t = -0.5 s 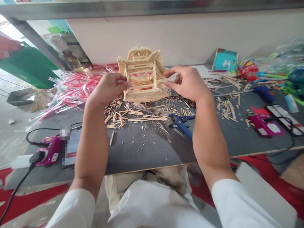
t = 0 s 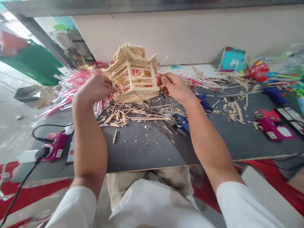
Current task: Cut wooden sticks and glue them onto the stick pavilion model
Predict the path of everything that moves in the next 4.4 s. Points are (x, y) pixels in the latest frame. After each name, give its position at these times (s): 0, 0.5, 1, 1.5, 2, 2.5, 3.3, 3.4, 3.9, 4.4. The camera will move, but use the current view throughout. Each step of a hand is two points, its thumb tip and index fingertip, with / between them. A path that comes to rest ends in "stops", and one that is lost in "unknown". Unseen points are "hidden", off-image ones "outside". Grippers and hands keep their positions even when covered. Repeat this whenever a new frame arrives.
wooden stick pavilion model: (133, 75) (136, 72) (140, 67) (136, 52) (149, 76) (145, 75) stops
left hand: (119, 91)/(115, 91) (122, 90)/(118, 89) (125, 86)/(123, 85) (120, 80)/(118, 77) (137, 96)/(134, 94) (136, 88)/(137, 90) (138, 91)/(139, 89) (138, 91)/(139, 89) (138, 90)/(139, 89) (133, 85)/(133, 84)
right hand: (159, 75)/(158, 82) (155, 79)/(163, 89) (161, 72)/(167, 85) (166, 65)/(169, 79) (165, 84)/(176, 94) (149, 82)/(146, 80) (143, 84)/(138, 83) (142, 84)/(138, 84) (141, 85)/(136, 82) (172, 70)/(165, 68)

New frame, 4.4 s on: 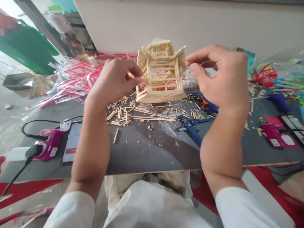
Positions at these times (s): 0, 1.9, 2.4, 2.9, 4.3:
wooden stick pavilion model: (161, 72) (172, 67) (167, 70) (166, 70) (165, 72)
left hand: (142, 82)/(141, 80) (154, 89)/(152, 85) (156, 84)/(154, 83) (157, 85)/(155, 88) (137, 115)/(138, 116)
right hand: (190, 68)/(182, 65) (188, 80)/(188, 81) unknown

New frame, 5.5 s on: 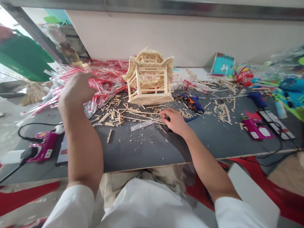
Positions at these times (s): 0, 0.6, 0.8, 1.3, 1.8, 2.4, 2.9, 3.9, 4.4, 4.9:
clear plastic ruler: (146, 124) (145, 134) (150, 125) (180, 92) (183, 96) stops
left hand: (101, 90)/(102, 81) (141, 94)/(140, 92) (139, 91)/(136, 92) (60, 43)/(68, 48) (138, 92)/(136, 91) (135, 89)/(134, 91) (126, 82)/(125, 80) (123, 86)/(121, 87) (132, 86)/(128, 90) (128, 86)/(127, 88)
right hand: (162, 118)/(159, 117) (166, 123)/(166, 124) (172, 110)/(172, 113) (198, 86)/(201, 85) (199, 90)/(202, 92) (197, 90)/(200, 93) (198, 88)/(202, 92) (202, 88)/(203, 92) (203, 90)/(202, 93) (205, 88)/(203, 91)

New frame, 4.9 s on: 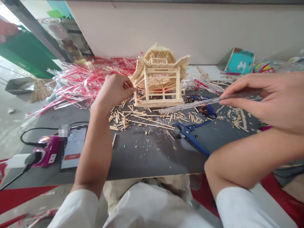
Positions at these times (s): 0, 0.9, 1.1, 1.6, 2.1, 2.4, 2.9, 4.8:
left hand: (134, 89)/(133, 91) (134, 89)/(137, 90) (137, 94)/(138, 96) (138, 90)/(139, 93) (137, 86)/(139, 89) (122, 77)/(124, 80) (130, 96)/(131, 97) (112, 79)/(111, 83)
right hand: (229, 97)/(225, 99) (226, 99)/(223, 99) (226, 99)/(223, 100) (227, 99)/(224, 100) (229, 98)/(224, 100) (225, 99)/(221, 101) (223, 100)/(220, 101) (221, 97)/(222, 100)

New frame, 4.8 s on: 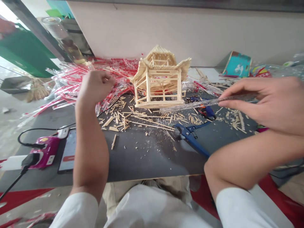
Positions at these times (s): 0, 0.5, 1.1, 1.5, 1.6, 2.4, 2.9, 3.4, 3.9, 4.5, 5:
clear plastic ruler: hidden (192, 84) (180, 90) (177, 93) (177, 93) (177, 94) (176, 95) (177, 95) stops
left hand: (113, 80)/(113, 84) (111, 78)/(111, 76) (145, 92)/(143, 93) (147, 91)/(143, 90) (147, 90)/(144, 89) (149, 89)/(146, 89) (150, 90)/(146, 91) (152, 92)/(146, 91) (153, 93)/(146, 90) (153, 97)/(145, 91) (152, 100)/(146, 92)
right hand: (222, 100)/(223, 102) (218, 88)/(218, 79) (202, 91)/(199, 88) (199, 92)/(197, 89) (199, 91)/(196, 89) (199, 91)/(197, 88) (197, 92)/(194, 90) (197, 92)/(196, 91) stops

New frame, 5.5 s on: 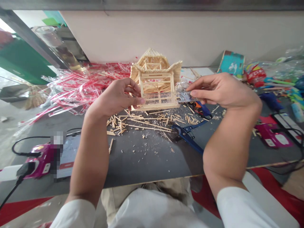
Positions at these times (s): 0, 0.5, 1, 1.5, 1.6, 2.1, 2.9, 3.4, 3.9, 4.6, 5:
right hand: (188, 95)/(188, 93) (188, 95)/(188, 93) (188, 95)/(187, 93) (188, 94)/(187, 92) (187, 93)/(187, 92) (187, 91)/(188, 91) (185, 95)/(189, 99) stops

